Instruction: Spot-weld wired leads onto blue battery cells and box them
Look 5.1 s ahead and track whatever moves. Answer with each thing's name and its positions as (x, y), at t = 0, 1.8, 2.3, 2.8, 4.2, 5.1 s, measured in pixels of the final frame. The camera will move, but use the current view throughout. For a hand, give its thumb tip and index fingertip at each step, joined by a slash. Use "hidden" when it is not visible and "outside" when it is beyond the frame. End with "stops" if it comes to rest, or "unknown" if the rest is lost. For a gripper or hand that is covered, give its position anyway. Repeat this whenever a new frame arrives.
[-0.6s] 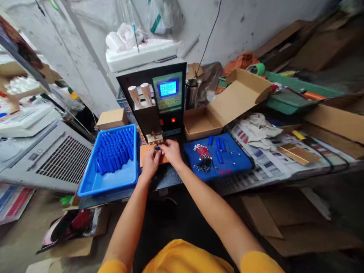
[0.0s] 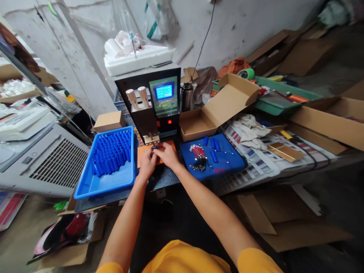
brown cardboard box with hinged lid: (212, 114) hidden hidden hidden (208, 100) (206, 99)
blue battery cell with leads: (154, 148) hidden hidden (162, 144) (166, 146) (211, 125)

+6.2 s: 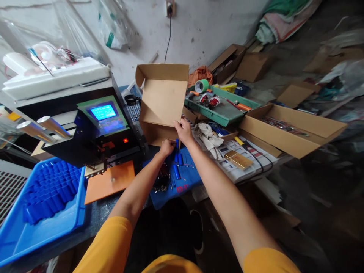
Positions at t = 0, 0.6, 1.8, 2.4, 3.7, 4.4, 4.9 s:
blue battery cell with leads: (177, 172) hidden (173, 145) hidden (177, 144) stops
blue battery cell with leads: (170, 154) (170, 154) (170, 154) (170, 154) (168, 155) (169, 141) hidden
left hand: (175, 145)/(180, 144) (174, 154)/(173, 153) (172, 148)/(176, 145) (171, 144)/(178, 143) (172, 155)/(168, 156) (165, 144)/(171, 143) (169, 141)/(175, 139)

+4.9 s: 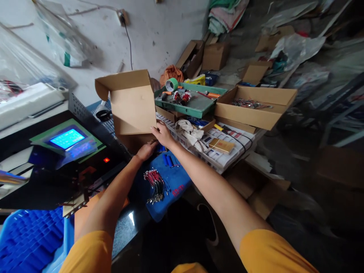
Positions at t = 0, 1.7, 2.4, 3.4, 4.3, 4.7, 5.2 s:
blue battery cell with leads: (171, 161) hidden (149, 152) hidden (155, 147) stops

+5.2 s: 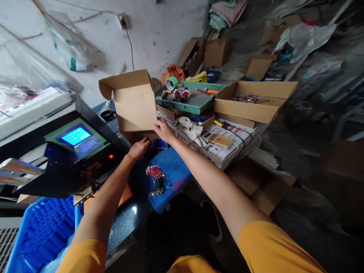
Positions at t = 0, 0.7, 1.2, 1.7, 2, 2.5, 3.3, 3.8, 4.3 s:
left hand: (148, 145)/(152, 143) (149, 144)/(154, 142) (150, 143)/(154, 142) (155, 148)/(155, 142) (148, 141)/(149, 139) (137, 154)/(140, 152) (140, 150)/(143, 149) (144, 157)/(146, 158) (141, 156)/(143, 155)

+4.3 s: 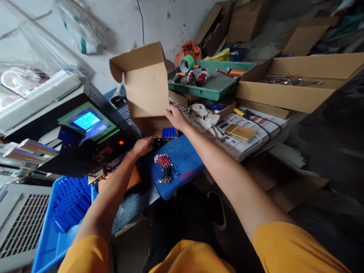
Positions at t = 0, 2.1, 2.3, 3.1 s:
brown cardboard box with hinged lid: (148, 102) (149, 107) (150, 110) (152, 110)
left hand: (150, 145)/(152, 143) (148, 145)/(148, 136) (150, 145)/(150, 137) (167, 144)/(167, 137)
right hand: (161, 108)/(160, 107) (165, 102)/(168, 111) (164, 108)/(164, 112) (164, 111)/(163, 110)

